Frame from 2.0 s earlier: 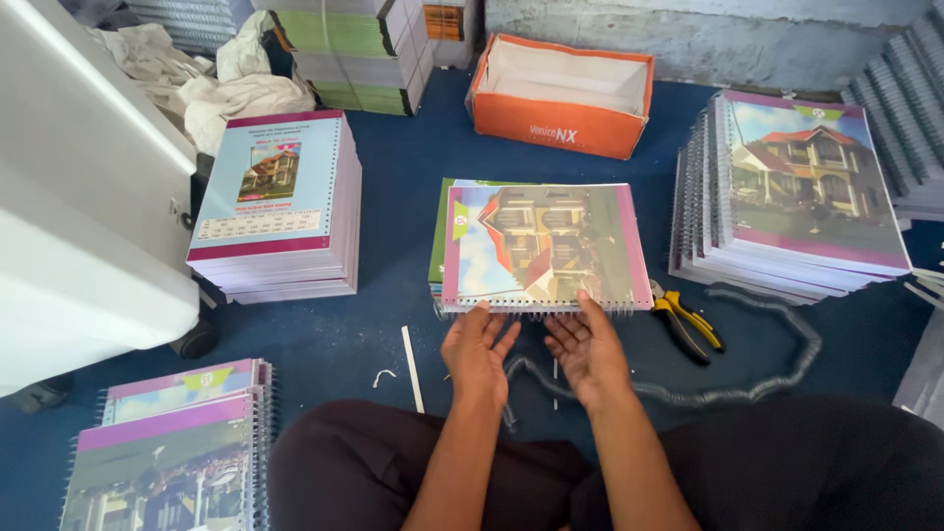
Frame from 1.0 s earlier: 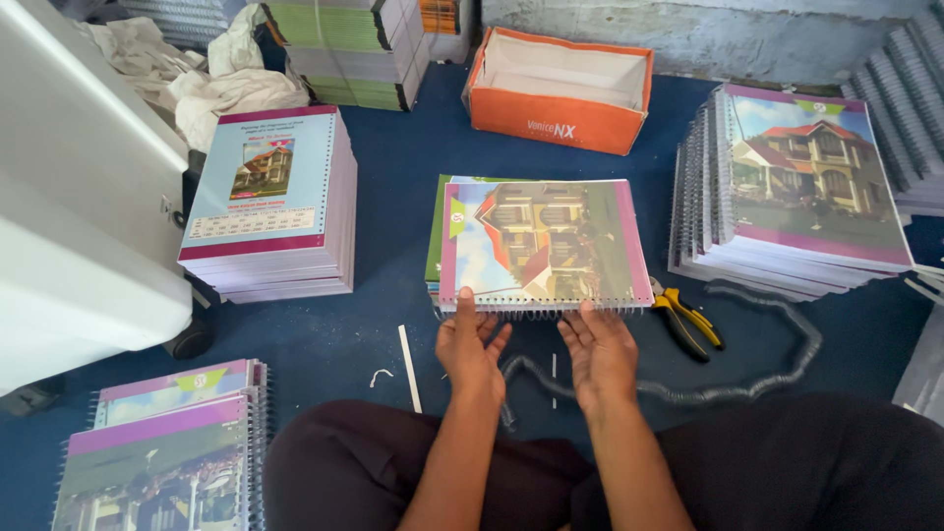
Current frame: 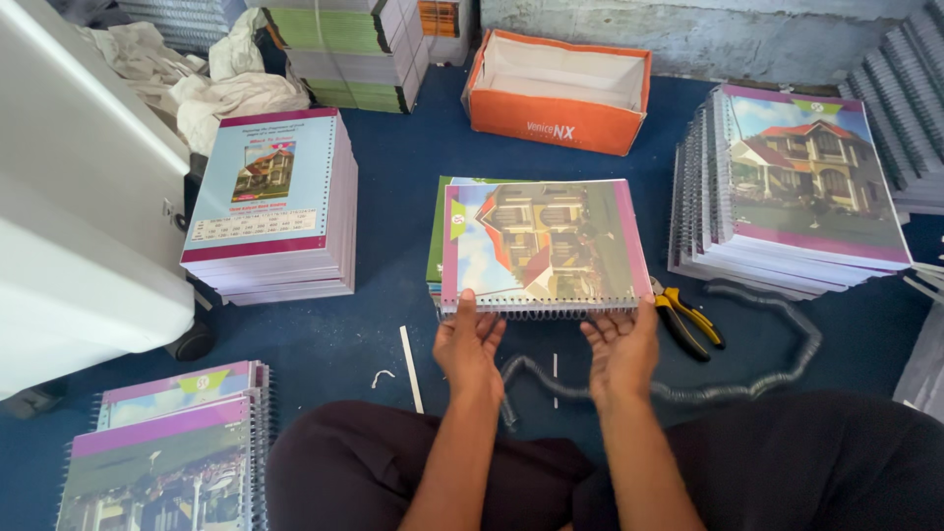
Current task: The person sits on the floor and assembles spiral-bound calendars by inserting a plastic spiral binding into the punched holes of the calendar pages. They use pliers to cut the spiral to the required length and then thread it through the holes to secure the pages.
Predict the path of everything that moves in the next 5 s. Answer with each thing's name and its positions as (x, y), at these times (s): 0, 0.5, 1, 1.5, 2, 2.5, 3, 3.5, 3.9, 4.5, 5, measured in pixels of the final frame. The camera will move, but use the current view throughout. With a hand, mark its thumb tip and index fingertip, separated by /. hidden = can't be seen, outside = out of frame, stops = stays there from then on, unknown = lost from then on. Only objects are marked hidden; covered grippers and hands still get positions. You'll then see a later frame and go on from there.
left hand: (466, 292)/(469, 307) (467, 304)/(469, 295) (473, 294)/(472, 312) (502, 301)/(498, 299) (481, 304)/(479, 298) (483, 299)/(483, 297) (497, 292)/(492, 303) (507, 305)/(503, 299) (487, 297)/(496, 304) (476, 295)/(487, 309) (479, 294)/(479, 311)
right hand: (649, 297)/(621, 295) (646, 298)/(623, 298) (650, 305)/(630, 296) (651, 292)/(621, 295) (607, 290)/(601, 303) (577, 302)/(576, 304) (563, 307)/(562, 297) (574, 297)/(552, 300) (549, 304)/(555, 303) (572, 308)/(575, 301) (597, 303)/(594, 302)

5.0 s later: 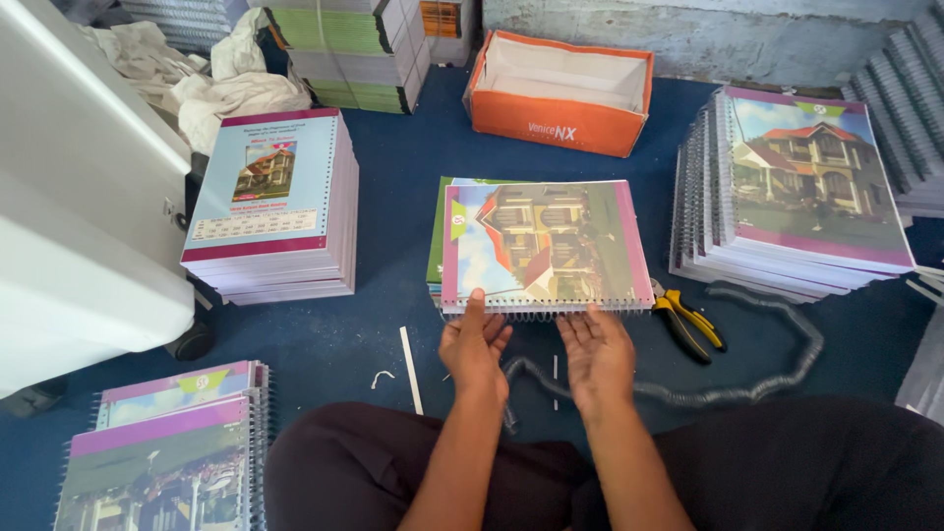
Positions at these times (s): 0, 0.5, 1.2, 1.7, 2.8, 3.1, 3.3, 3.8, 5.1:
spiral-bound book with house cover: (546, 246) (544, 245) (544, 245) (547, 244) (545, 244) (539, 245) (544, 245) (545, 246) (521, 281)
left hand: (477, 296)/(477, 312) (457, 299)/(465, 303) (457, 296)/(471, 307) (467, 304)/(472, 301) (484, 300)/(485, 295) (480, 290)/(486, 301) (483, 299)/(488, 294) (468, 295)/(455, 300) (421, 262)/(406, 246)
right hand: (595, 304)/(592, 303) (598, 301)/(592, 301) (658, 298)/(633, 294) (662, 288)/(635, 297) (637, 286)/(620, 303) (625, 304)/(612, 300) (624, 300)/(613, 303) (641, 293)/(648, 291) (629, 266)/(636, 243)

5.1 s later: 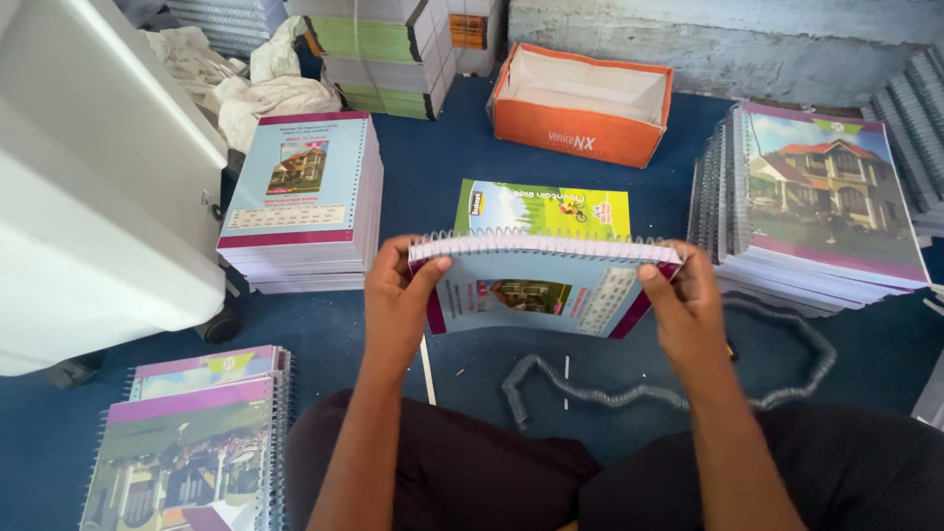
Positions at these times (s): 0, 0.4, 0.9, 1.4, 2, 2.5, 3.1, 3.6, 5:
spiral-bound book with house cover: (540, 280) (532, 295) (532, 296) (519, 291) (515, 292) (515, 295) stops
left hand: (445, 257)/(432, 242) (447, 283)/(434, 262) (460, 276)/(426, 232) (637, 286)/(647, 252) (638, 273)/(636, 262) (639, 274)/(640, 262) (636, 274)/(633, 267) (637, 287)/(638, 272) (632, 288)/(627, 260)
right hand: (646, 270)/(654, 248) (622, 286)/(631, 258) (601, 298)/(610, 275) (611, 302)/(614, 275) (652, 280)/(641, 271) (652, 278)/(648, 279) (651, 276)/(642, 282) (656, 272)/(655, 273) (642, 281)/(632, 249)

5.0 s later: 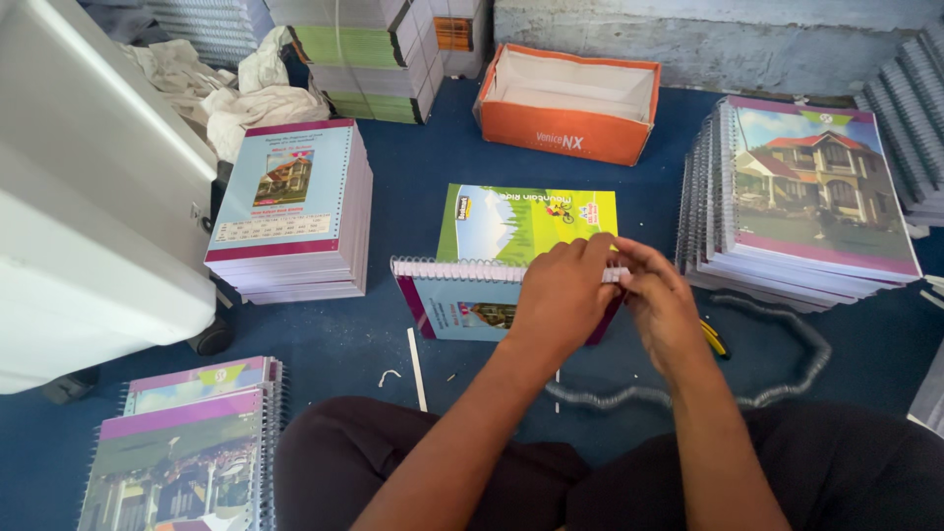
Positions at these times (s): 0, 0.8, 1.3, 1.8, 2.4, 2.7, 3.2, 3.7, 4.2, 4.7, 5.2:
spiral-bound book with house cover: (496, 299) (529, 295) (587, 247) (588, 266) (584, 302) (539, 298) (521, 293) (486, 292) stops
left hand: (616, 284)/(610, 256) (514, 286)/(508, 269) (590, 227)/(564, 204) (573, 186)/(587, 152) (539, 274)/(541, 240) (524, 301)/(509, 266) (512, 293)/(503, 266) (605, 297)/(602, 261) (600, 273)/(603, 247) (610, 274)/(610, 245) (612, 276)/(614, 256)
right hand: (628, 277)/(618, 245) (607, 281)/(609, 254) (677, 242)/(647, 234) (625, 255)/(590, 257) (575, 290)/(533, 310) (668, 243)/(623, 260) (584, 305)/(590, 270) (613, 291)/(625, 273) (620, 280)/(614, 271) (626, 271)/(614, 264) (624, 271)/(620, 267)

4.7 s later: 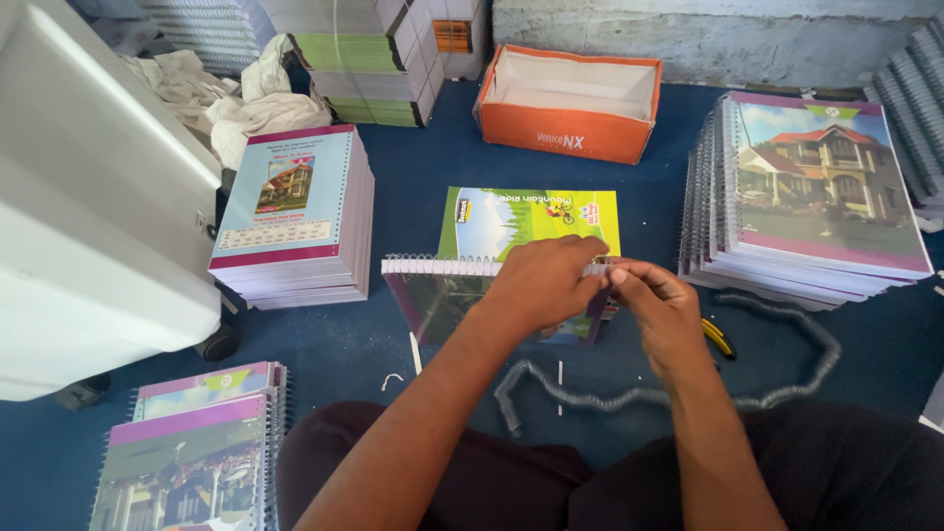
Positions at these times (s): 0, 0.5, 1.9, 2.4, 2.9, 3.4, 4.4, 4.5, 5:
spiral-bound book with house cover: (478, 295) (478, 295) (490, 295) (487, 294) (486, 296) (471, 294) (510, 294) stops
left hand: (603, 278)/(604, 250) (605, 280)/(607, 260) (603, 285)/(614, 272) (602, 286)/(613, 256) (602, 285)/(601, 263) (574, 297)/(570, 221) (429, 295)/(421, 275) (432, 301)/(426, 276) (436, 305)/(432, 277)
right hand: (621, 275)/(609, 268) (620, 274)/(615, 270) (621, 267)/(611, 265) (628, 266)/(619, 262) (621, 264)/(622, 264) (583, 297)/(584, 258) (580, 293)/(593, 271) (578, 300)/(588, 275) (592, 281)/(610, 212)

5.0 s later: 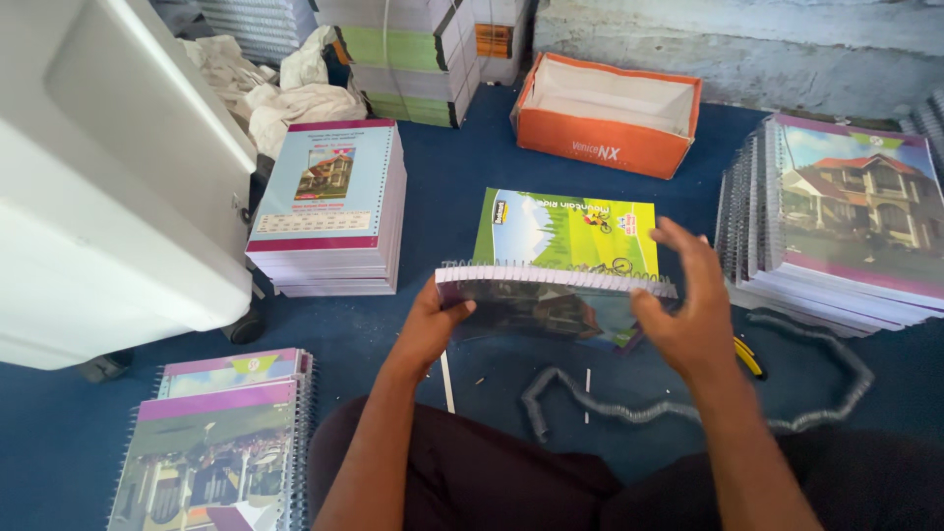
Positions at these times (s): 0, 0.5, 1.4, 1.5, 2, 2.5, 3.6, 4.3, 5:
spiral-bound book with house cover: (546, 304) (534, 303) (716, 184) (757, 185) (862, 183) (915, 201) (883, 206) stops
left hand: (472, 305)/(470, 278) (470, 307)/(471, 280) (623, 245)/(618, 220) (660, 234)/(655, 211) (781, 196)/(784, 186) (848, 190)/(840, 185) (819, 197)/(808, 190) (811, 210)/(786, 183) (806, 204)/(786, 178)
right hand: (641, 293)/(667, 226) (556, 301)/(539, 271) (781, 175)/(775, 148) (832, 173)/(827, 149) (928, 180)/(912, 181) outside (936, 215)/outside (938, 213)/outside (937, 213)/(943, 217)

